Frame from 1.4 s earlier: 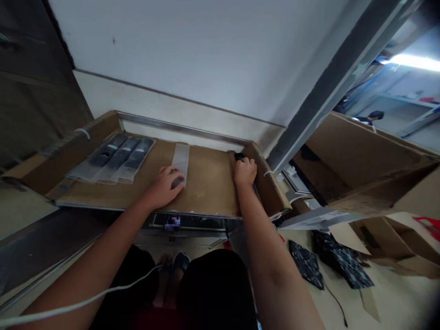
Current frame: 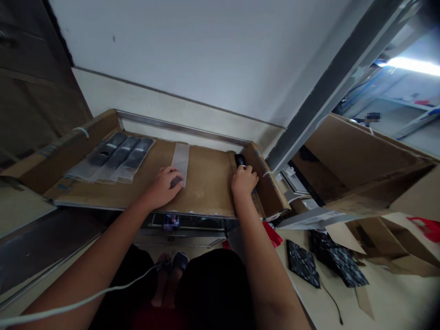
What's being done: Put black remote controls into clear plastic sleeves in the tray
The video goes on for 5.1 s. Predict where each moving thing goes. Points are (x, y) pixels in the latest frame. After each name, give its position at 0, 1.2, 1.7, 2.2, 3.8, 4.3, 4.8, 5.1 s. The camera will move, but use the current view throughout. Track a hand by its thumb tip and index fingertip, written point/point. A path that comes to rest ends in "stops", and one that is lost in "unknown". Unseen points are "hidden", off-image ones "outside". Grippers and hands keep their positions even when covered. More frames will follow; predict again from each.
black remote control: (136, 156) (136, 156) (136, 156) (146, 163) (220, 200) (231, 198) (227, 173) (230, 173)
clear plastic sleeve: (134, 159) (134, 159) (134, 159) (140, 171) (212, 169) (181, 173) (162, 175) (154, 176)
left hand: (182, 182)/(183, 181) (179, 177)/(181, 175) (173, 172)/(174, 170) (156, 169)/(143, 165) (213, 119)/(201, 149) unknown
right hand: (241, 172)/(241, 171) outside (153, 310)/(156, 304) (195, 202)/(193, 207) (200, 221)/(203, 213) (219, 205)/(223, 200) (221, 179)/(229, 174) (227, 178)/(232, 171)

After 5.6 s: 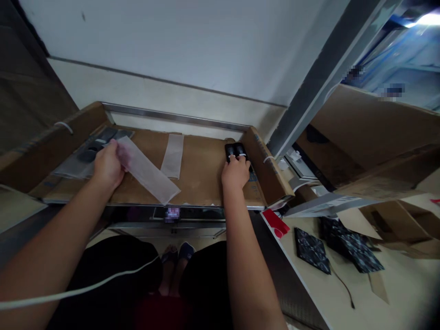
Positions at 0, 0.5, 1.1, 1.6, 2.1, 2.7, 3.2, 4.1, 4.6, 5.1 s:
clear plastic sleeve: (147, 171) (148, 171) (149, 171) (148, 170) (152, 166) (169, 169) (189, 154) (168, 160) stops
black remote control: (108, 146) (108, 146) (108, 146) (108, 146) (108, 146) (108, 146) (108, 146) (105, 160) (104, 172) (168, 185)
clear plastic sleeve: (102, 150) (102, 150) (102, 150) (102, 150) (102, 150) (102, 150) (102, 150) (99, 163) (97, 175) (168, 189)
left hand: (117, 137)/(121, 148) (119, 136)/(122, 149) (118, 140)/(123, 150) (117, 139)/(123, 149) (120, 141)/(124, 146) (138, 144)/(137, 160) (125, 141)/(133, 151) unknown
right hand: (230, 163)/(230, 158) (234, 162)/(231, 159) (220, 157)/(219, 156) (197, 173)/(192, 174) (183, 180)/(183, 183) (204, 168)/(200, 174) (202, 165)/(200, 165) (193, 169)/(190, 167) (163, 201)/(165, 200) (188, 214)/(187, 212)

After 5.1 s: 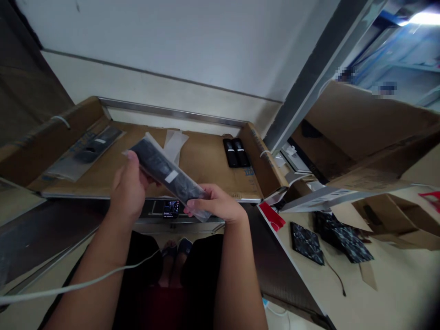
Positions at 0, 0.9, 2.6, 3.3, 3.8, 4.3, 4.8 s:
black remote control: (168, 174) (185, 183) (215, 154) (221, 153) stops
clear plastic sleeve: (169, 176) (176, 171) hidden (131, 178) (138, 174) (139, 169) (153, 156)
right hand: (187, 205)/(187, 203) (186, 217)/(187, 207) (218, 160)/(219, 151) (217, 158)/(217, 151) (220, 165)/(215, 161) (163, 174)/(165, 181) (186, 159)/(186, 163)

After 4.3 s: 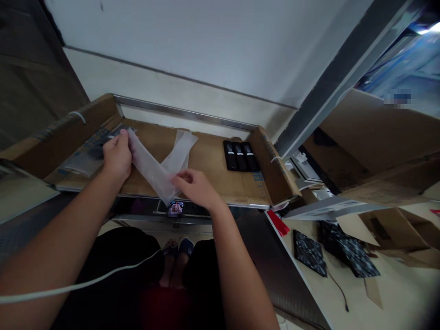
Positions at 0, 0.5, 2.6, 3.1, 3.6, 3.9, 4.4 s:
clear plastic sleeve: (152, 168) (166, 156) (183, 153) stops
black remote in clear sleeve: (93, 153) (93, 153) (93, 153) (93, 153) (93, 153) (102, 150) (116, 166)
left hand: (125, 128)/(134, 141) (134, 129)/(135, 143) (138, 132)/(141, 141) (138, 131)/(141, 142) (141, 141)/(143, 141) (127, 148)/(113, 138) (138, 152)/(128, 150)
right hand: (174, 174)/(176, 182) (197, 160)/(197, 164) unknown

